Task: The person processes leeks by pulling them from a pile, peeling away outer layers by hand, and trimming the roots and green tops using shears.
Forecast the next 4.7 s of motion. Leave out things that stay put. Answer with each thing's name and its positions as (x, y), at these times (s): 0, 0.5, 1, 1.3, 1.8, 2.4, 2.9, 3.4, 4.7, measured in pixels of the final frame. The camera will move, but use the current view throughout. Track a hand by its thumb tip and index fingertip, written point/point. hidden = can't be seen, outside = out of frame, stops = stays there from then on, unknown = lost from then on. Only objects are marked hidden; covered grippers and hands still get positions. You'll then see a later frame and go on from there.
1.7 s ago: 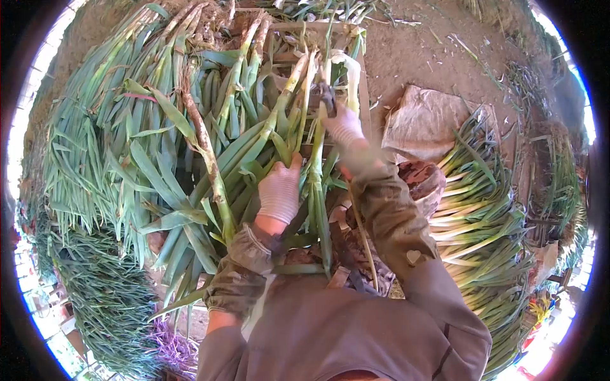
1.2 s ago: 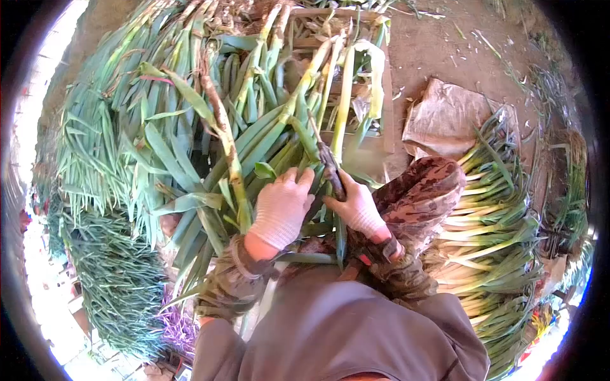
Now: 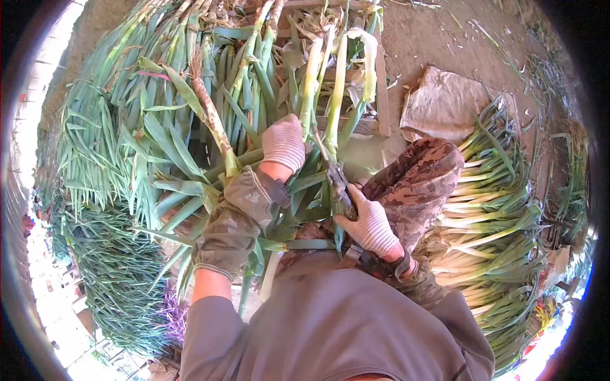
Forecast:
dark metal shears-like tool: (336, 181) (329, 155) (324, 104) (329, 74) (319, 133) (329, 77) (321, 141) (320, 99) (323, 132)
thick pale-stemmed leek: (305, 119) (304, 114) (302, 101) (303, 99) (298, 97) (313, 91) (284, 72) (285, 82) (286, 83)
slender leek: (315, 100) (315, 100) (315, 100) (315, 100) (315, 100) (315, 100) (315, 100) (315, 100) (306, 83)
left hand: (310, 145)/(290, 126) (304, 142)/(293, 126) (296, 135)/(294, 123) (299, 134)/(296, 122) (293, 125)/(289, 115) (293, 128)/(293, 118) (280, 103)/(274, 96) (290, 117)/(282, 101) (289, 108)/(291, 106)
right hand: (337, 216)/(349, 182) (331, 184)/(339, 155) (324, 128)/(334, 117) (326, 96)/(337, 89) (311, 165)/(328, 146) (325, 100)/(334, 96) (321, 175)/(329, 144) (320, 127)/(328, 111) (324, 156)/(333, 140)

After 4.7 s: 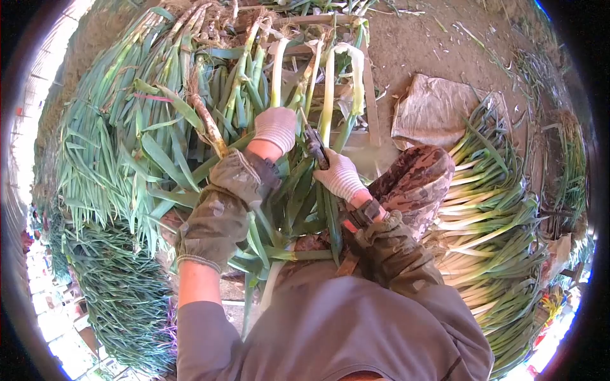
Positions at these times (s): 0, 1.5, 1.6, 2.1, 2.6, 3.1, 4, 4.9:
dark metal shears-like tool: (315, 148) (344, 128) (349, 119) (339, 110) (320, 144) (330, 160) (321, 120) (320, 69)
slender leek: (295, 103) (308, 100) (312, 105) (320, 110) stops
yellow-green leek: (234, 93) (234, 93) (234, 93) (234, 93) (270, 80) (298, 106) (300, 100) (298, 97)
left hand: (282, 126)/(283, 124) (310, 130)/(297, 125) (314, 136)/(302, 133) (275, 95)/(268, 86) (286, 119)/(271, 105) (304, 133)/(290, 125) (300, 133)/(290, 115) (300, 128)/(289, 115)
right hand: (317, 171)/(325, 154) (343, 151)/(349, 139) (350, 149)/(353, 137) (344, 148)/(344, 130) (325, 176)/(327, 153) (334, 188)/(340, 163) (319, 141)/(327, 135) (317, 85)/(328, 81)

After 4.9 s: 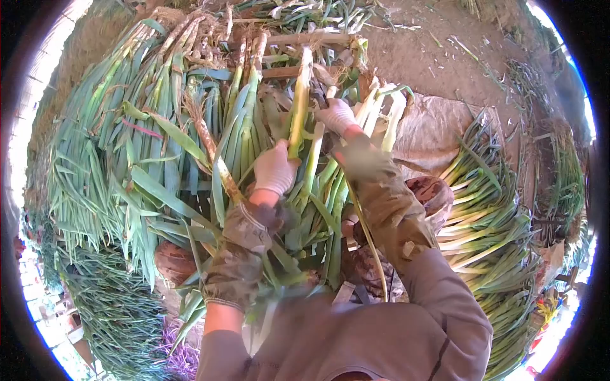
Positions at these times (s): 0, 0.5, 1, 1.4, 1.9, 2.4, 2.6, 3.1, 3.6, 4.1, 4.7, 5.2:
dark metal shears-like tool: (318, 95) (327, 204) (334, 169) (293, 222) (307, 218) (307, 156) (305, 186) (293, 201) (279, 160) (266, 122) (277, 156) (278, 128)
yellow-green leek: (296, 131) (289, 140) (339, 150) (299, 185) (299, 185) (299, 185) (299, 185) (299, 185) (299, 185) hidden hidden hidden
large brown-skinned leek: (228, 181) (228, 181) (228, 181) (228, 181) (248, 196) (265, 112) (260, 132) (257, 146) (258, 146) (257, 145) (260, 148) (299, 175)
left hand: (297, 162)/(286, 147) (293, 156)/(275, 141) (327, 202)/(323, 186) (243, 235)/(226, 230) (260, 222)/(238, 204) (263, 129)/(248, 115) (265, 150)/(248, 140) (261, 166)/(256, 167) (258, 165)/(255, 164) (259, 166)/(253, 165) (261, 167)/(256, 163) (318, 220)/(307, 208)
right hand: (315, 114)/(326, 108) (332, 234)/(335, 206) (334, 199)/(336, 178) (309, 255)/(303, 223) (319, 256)/(316, 224) (311, 199)/(315, 176) (308, 221)/(314, 194) (299, 232)/(304, 204) (286, 190)/(292, 166) (270, 142)/(278, 127) (286, 185)/(290, 167) (283, 156)/(290, 139)

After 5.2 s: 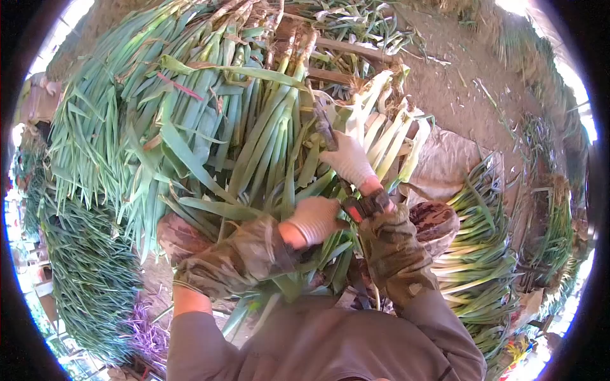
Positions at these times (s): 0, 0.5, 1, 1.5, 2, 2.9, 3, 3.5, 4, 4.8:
dark metal shears-like tool: (324, 126) (311, 129) (314, 100) (315, 82) (322, 80) (354, 127) (334, 133) (345, 140) (315, 145) (303, 178)
long-leaved leek: (294, 88) (294, 85) (295, 81) (297, 89) (300, 110) (336, 151) (339, 137) (312, 143) stops
yellowish-stemmed leek: (278, 76) (278, 76) (278, 76) (278, 76) (278, 76) (278, 76) (278, 76) (278, 76) (276, 80) (273, 132)
left hand: (341, 222)/(331, 209) (288, 113)/(286, 103) (288, 113)/(283, 101) (291, 114)/(282, 106) (296, 138)/(283, 126) (327, 183)/(316, 172) (322, 180)/(315, 171) (275, 116)/(271, 117) (274, 104)/(264, 94) (276, 160)/(259, 150)
right hand: (324, 153)/(331, 140) (313, 152)/(320, 139) (310, 122)/(321, 114) (311, 99)/(320, 93) (314, 97)/(325, 92) (341, 147)/(349, 141) (327, 155)/(334, 144) (334, 165)/(339, 151) (313, 175)/(321, 157) (300, 209)/(311, 186)

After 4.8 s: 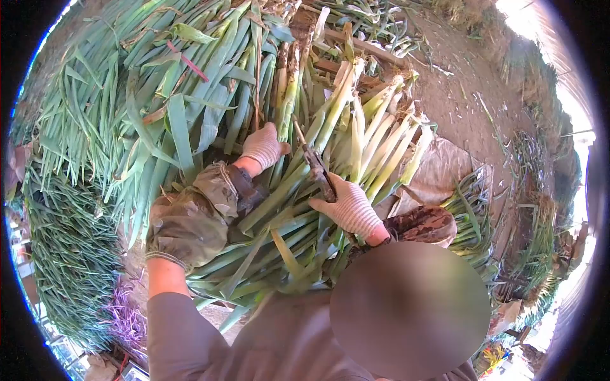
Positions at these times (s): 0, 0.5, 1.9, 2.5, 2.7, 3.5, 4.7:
dark metal shears-like tool: (317, 170) (309, 157) (302, 72) (335, 113) (326, 132) (312, 108) (321, 79)
yellowish-stemmed leek: (285, 119) (290, 113) (291, 117) (320, 134) (345, 138) (350, 84) (350, 84)
thin white-stemmed leek: hidden hidden hidden (260, 116) (260, 116) (277, 125) (291, 61)
left hand: (284, 148)/(267, 136) (288, 145)/(271, 133) (292, 147)/(279, 119) (309, 174)/(309, 142) (320, 188)/(324, 161) (310, 166)/(309, 150) (305, 92)/(296, 73)
right hand: (312, 201)/(323, 178) (311, 186)/(319, 169) (301, 90)/(312, 86) (337, 154)/(344, 140) (326, 160)/(338, 150) (311, 130)/(325, 126) (318, 99)/(325, 93)

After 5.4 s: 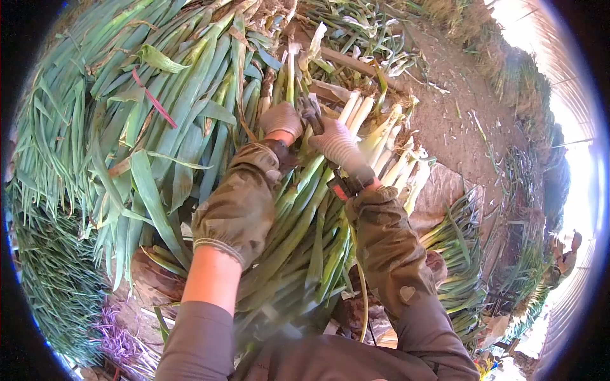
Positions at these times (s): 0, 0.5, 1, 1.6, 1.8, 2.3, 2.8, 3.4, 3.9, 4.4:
dark metal shears-like tool: (314, 114) (311, 119) (313, 123) (340, 151) (346, 160) (297, 229) (293, 246) (302, 235) (288, 243) (287, 217)
thin white-stemmed leek: (290, 97) (290, 127) (292, 147) (322, 189) (312, 190) (298, 197) hidden hidden hidden hidden
brown-tipped leek: (264, 105) (264, 105) (264, 105) (264, 105) (264, 105) (264, 105) (260, 189) (248, 179) (247, 187) (246, 183)
left hand: (290, 122)/(282, 114) (289, 158)/(276, 147) (289, 181)/(278, 167) (310, 214)/(300, 202) (301, 212)/(293, 203) (270, 247)/(266, 237) (256, 222)/(245, 215) (246, 196)/(230, 182) (255, 209)/(240, 193) (256, 207)/(240, 192)
right hand: (311, 138)/(318, 128) (309, 142)/(321, 131) (308, 143)/(322, 138) (332, 179)/(344, 174) (335, 192)/(343, 190) (295, 263)/(309, 237) (291, 278)/(308, 246) (296, 273)/(313, 246) (280, 275)/(301, 253) (276, 249)/(298, 229)

